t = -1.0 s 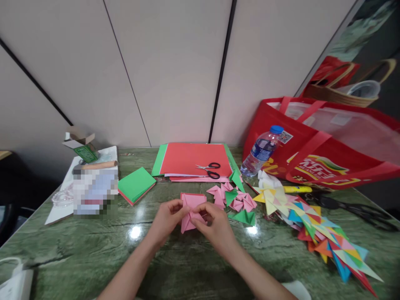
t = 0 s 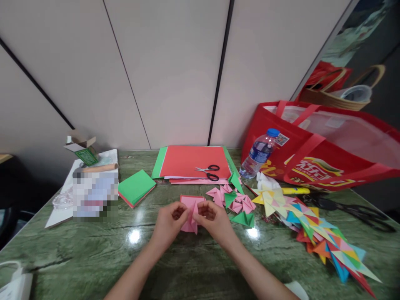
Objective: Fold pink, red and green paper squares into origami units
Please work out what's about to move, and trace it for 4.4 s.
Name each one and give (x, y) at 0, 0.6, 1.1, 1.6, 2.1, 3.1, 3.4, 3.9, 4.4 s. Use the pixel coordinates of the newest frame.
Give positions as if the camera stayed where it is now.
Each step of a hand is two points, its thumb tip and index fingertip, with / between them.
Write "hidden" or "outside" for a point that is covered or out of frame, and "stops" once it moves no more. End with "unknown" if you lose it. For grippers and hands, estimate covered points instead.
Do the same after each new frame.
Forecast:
left hand: (191, 211)/(190, 215) (191, 214)/(190, 218) (194, 213)/(191, 212) (192, 214)/(186, 212) (190, 214)/(190, 215) (193, 213)/(192, 215) (193, 213)/(193, 211) (195, 214)/(194, 217) (196, 217)/(194, 210)

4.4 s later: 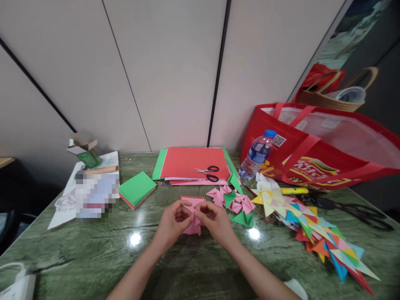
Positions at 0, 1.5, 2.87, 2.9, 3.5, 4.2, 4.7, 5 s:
left hand: (197, 217)/(195, 211) (194, 215)/(196, 218) (197, 219)/(196, 227) stops

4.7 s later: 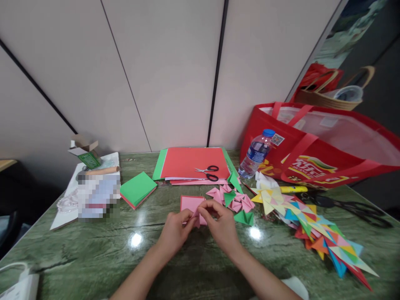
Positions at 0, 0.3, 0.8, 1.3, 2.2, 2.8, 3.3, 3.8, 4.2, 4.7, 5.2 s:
partly folded pink origami paper: (196, 218) (196, 218) (196, 219) (196, 218) (196, 231) (194, 228) (194, 227) (194, 231) (195, 232) (195, 229) (195, 221)
left hand: (197, 218)/(195, 227) (196, 218)/(195, 227) (196, 218)/(194, 227) (196, 218)/(194, 227) (203, 225)/(188, 232) (198, 215)/(190, 228) (198, 218)/(189, 230) (199, 224)/(192, 231) (199, 225)/(184, 229) (199, 224)/(187, 228) (200, 225)/(197, 229)
right hand: (201, 209)/(200, 213) (201, 209)/(200, 212) (201, 209)/(200, 212) (200, 209)/(199, 213) (198, 210)/(197, 211) (197, 218)/(200, 213) (201, 220)/(197, 218) (202, 228)/(199, 225) (202, 228)/(200, 226) (202, 229)/(201, 226) (199, 226)/(205, 219)

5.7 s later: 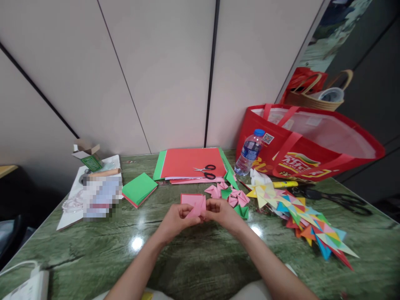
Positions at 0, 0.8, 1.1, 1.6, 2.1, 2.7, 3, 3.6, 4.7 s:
left hand: (202, 221)/(203, 216) (202, 219)/(204, 217) (200, 220)/(208, 211) (200, 218)/(208, 210) (198, 223)/(207, 211) (195, 206)/(197, 206) (195, 206)/(197, 202) (192, 206)/(195, 198) (194, 210)/(196, 206)
right hand: (200, 215)/(201, 213) (200, 215)/(197, 208) (203, 214)/(201, 207) (205, 208)/(202, 205) (201, 204)/(202, 200) (197, 216)/(197, 210) (197, 213)/(199, 209) (205, 204)/(199, 204) (205, 210)/(197, 207)

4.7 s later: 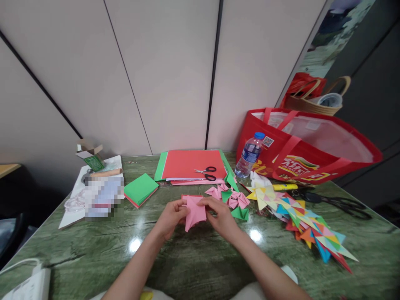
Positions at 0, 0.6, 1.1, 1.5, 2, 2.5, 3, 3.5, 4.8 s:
left hand: (195, 210)/(197, 206) (199, 211)/(202, 210) (198, 207)/(199, 206) (198, 208)/(198, 207) (198, 209)/(199, 208) (196, 209)/(194, 218) (196, 211)/(195, 222) (136, 183)/(129, 171) (127, 179)/(110, 167)
right hand: (205, 210)/(197, 207) (204, 210)/(200, 202) (203, 209)/(199, 204) (203, 210)/(200, 201) (202, 209)/(198, 204) (202, 210)/(203, 204) (203, 213)/(195, 208) (205, 209)/(201, 198) (203, 208)/(202, 200)

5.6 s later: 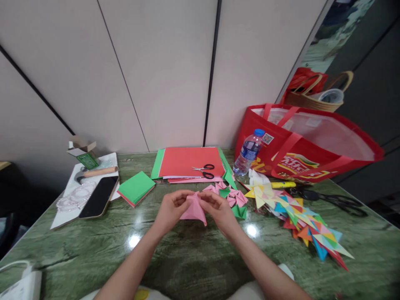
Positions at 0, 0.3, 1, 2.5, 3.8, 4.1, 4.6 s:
left hand: (193, 201)/(196, 195) (194, 203)/(195, 196) (193, 204)/(195, 205) (200, 206)/(198, 208) (200, 205)/(200, 214) (199, 207)/(199, 215) (202, 207)/(199, 217)
right hand: (201, 202)/(199, 196) (203, 202)/(201, 196) (199, 206)/(197, 204) (203, 202)/(204, 199) (199, 205)/(200, 202) (197, 210)/(199, 204) (195, 209)/(197, 201)

